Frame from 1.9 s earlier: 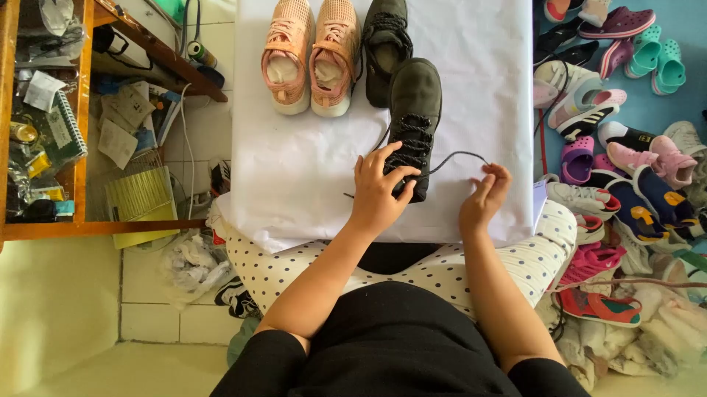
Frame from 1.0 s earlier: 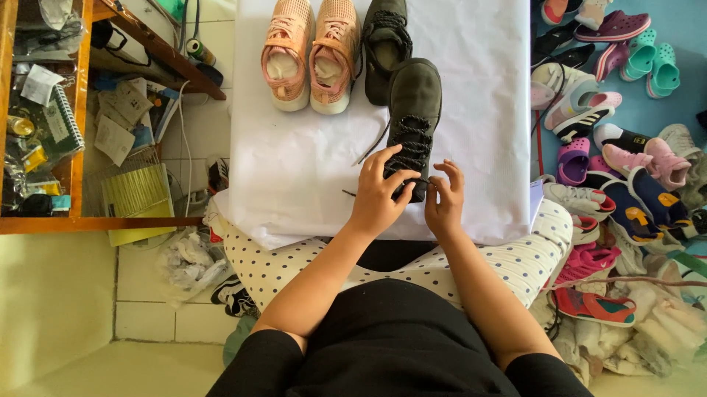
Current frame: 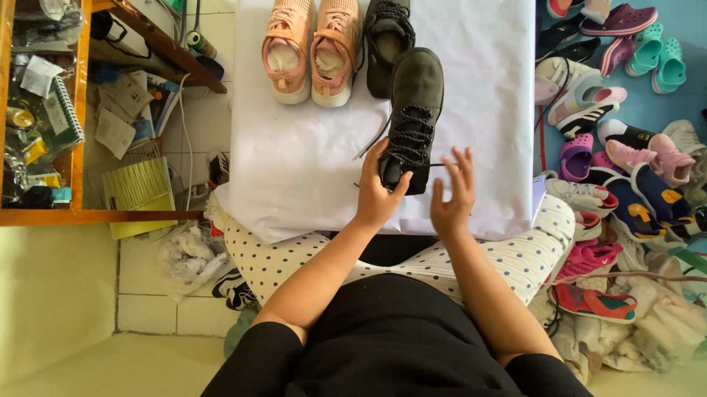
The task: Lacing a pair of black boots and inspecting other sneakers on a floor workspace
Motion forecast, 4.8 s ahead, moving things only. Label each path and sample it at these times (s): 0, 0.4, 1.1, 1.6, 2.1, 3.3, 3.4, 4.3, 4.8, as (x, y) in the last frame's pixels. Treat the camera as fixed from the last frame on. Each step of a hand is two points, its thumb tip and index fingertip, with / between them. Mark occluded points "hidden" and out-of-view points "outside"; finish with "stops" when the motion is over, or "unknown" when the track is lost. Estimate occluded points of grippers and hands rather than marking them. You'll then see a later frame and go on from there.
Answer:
black lace-up boot: (412, 119) (412, 118) (398, 121) (400, 123) stops
left hand: (410, 173)/(386, 139) (409, 173)/(388, 144) (374, 176)/(383, 173) (379, 177)/(387, 181) (382, 176)/(387, 184) stops
right hand: (441, 176)/(442, 154) (425, 175)/(426, 175) (432, 172)/(425, 178) (432, 182)/(422, 177) (431, 175)/(426, 175) (431, 176)/(423, 176) (431, 177)/(422, 177) (402, 171)/(425, 141) (420, 170)/(425, 152)

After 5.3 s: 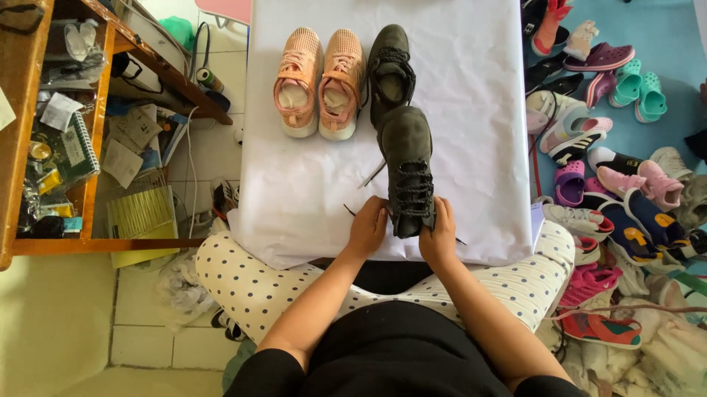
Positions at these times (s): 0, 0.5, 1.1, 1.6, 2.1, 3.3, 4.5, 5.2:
black lace-up boot: (408, 170) (415, 183) (414, 183) (414, 187) (407, 179) (412, 172) (446, 171) (442, 161)
left hand: (383, 205)/(391, 209) (369, 205)/(370, 169) (427, 185)/(391, 149) (432, 197)/(392, 152) (417, 205)/(380, 163) (410, 230)/(399, 202) (383, 220)/(376, 192) (392, 218)/(389, 195)
right hand: (427, 221)/(427, 195) (433, 221)/(427, 206) (432, 220)/(427, 207) (428, 221)/(427, 211) (424, 224)/(424, 205) (427, 226)/(432, 211) (440, 225)/(444, 207) (441, 212)/(443, 204)

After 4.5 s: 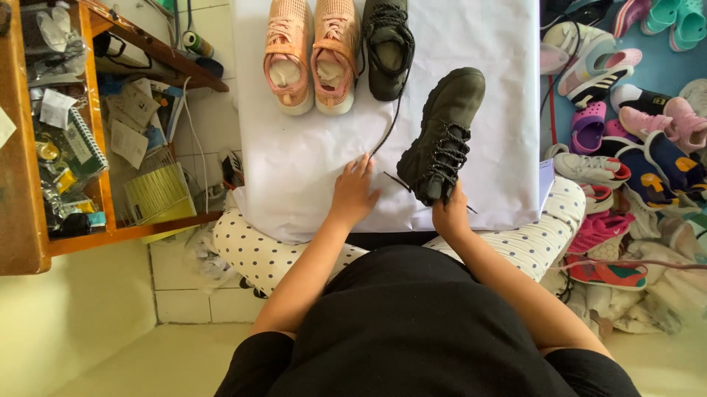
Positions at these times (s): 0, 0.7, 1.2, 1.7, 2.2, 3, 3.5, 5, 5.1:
black lace-up boot: (443, 137) (438, 126) (410, 156) (410, 162) (409, 157) (408, 157) (410, 161) (405, 157) (406, 156)
left hand: (380, 192)/(372, 163) (388, 189)/(383, 166) (393, 199)/(389, 199) (335, 187)/(336, 187) (350, 195)/(348, 172) (375, 186)/(377, 190) (358, 185)/(363, 183) (398, 160)/(412, 159) (397, 160)/(412, 159)
right hand: (439, 194)/(442, 174) (438, 180)/(441, 171) (429, 195)/(433, 185) (446, 199)/(449, 198) (466, 164)/(460, 155) (459, 176)/(458, 181) (464, 149)/(470, 164) (416, 169)/(408, 166) (417, 169)/(411, 165)

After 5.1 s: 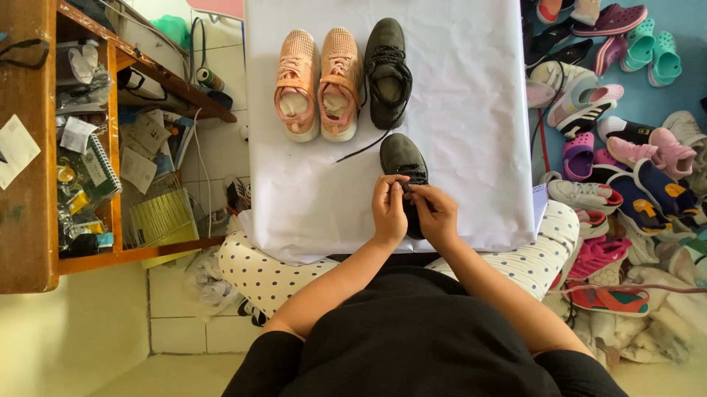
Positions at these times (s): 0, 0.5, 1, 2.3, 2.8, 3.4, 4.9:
left hand: (397, 184)/(411, 183) (399, 182)/(409, 176) (399, 189)/(412, 183) (404, 201)/(405, 196) (399, 189)/(404, 196) (403, 185)/(396, 190) (408, 223)/(404, 211)
right hand: (415, 193)/(410, 189) (412, 197)/(409, 194) (405, 203)/(403, 201) (407, 199)/(408, 198) (406, 199)/(408, 202) (405, 200)/(408, 203) (411, 198)/(411, 202)

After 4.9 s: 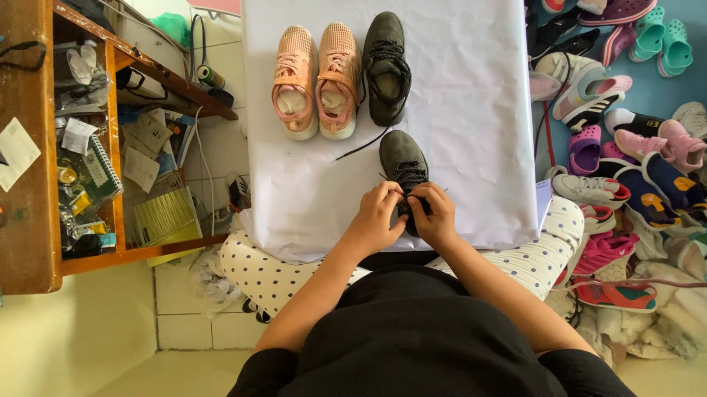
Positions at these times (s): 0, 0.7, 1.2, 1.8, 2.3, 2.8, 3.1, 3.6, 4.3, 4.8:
left hand: (408, 218)/(403, 207) (405, 207)/(404, 195) (401, 204)/(400, 201) (401, 194)/(396, 196) (399, 187)/(392, 193) (380, 183)/(373, 190) (373, 179)/(366, 187) (377, 181)/(372, 188) (367, 189)/(369, 190) (372, 196)/(377, 194)
right hand: (411, 193)/(411, 198) (413, 193)/(412, 200) (414, 192)/(412, 198) (415, 189)/(411, 194) (415, 183)/(412, 187) (432, 181)/(431, 184) (432, 188)/(431, 193) (431, 182)/(430, 188) (445, 186)/(448, 181) (413, 231)/(416, 218)

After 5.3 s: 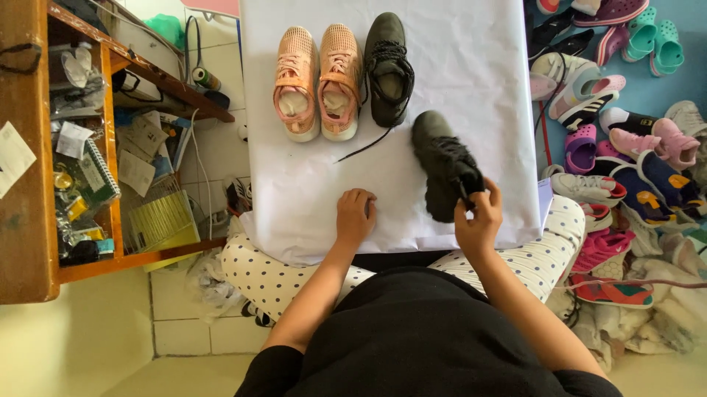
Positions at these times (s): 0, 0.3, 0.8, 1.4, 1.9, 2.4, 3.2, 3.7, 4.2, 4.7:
black lace-up boot: (446, 165) (463, 126) (444, 64) stops
black lace-up boot: (390, 71) (390, 71) (390, 71) (388, 68) (388, 74) (396, 161) (396, 172) stops
left hand: (372, 202)/(376, 201) (371, 202)/(374, 201) (370, 203)/(372, 199) (371, 203)/(373, 203) (363, 199)/(367, 195) (360, 198)/(358, 177) (360, 194)/(354, 175) (367, 196)/(360, 178) (365, 195)/(359, 177) (358, 182)/(361, 171)
right hand: (462, 199)/(468, 202) (471, 159)/(476, 161) (444, 101)/(451, 96) (388, 123)/(394, 97) (394, 126)/(402, 120) (405, 208)/(410, 202) (422, 215)/(427, 176) (452, 203)/(444, 187) (472, 183)/(486, 145) (432, 187)/(430, 191)

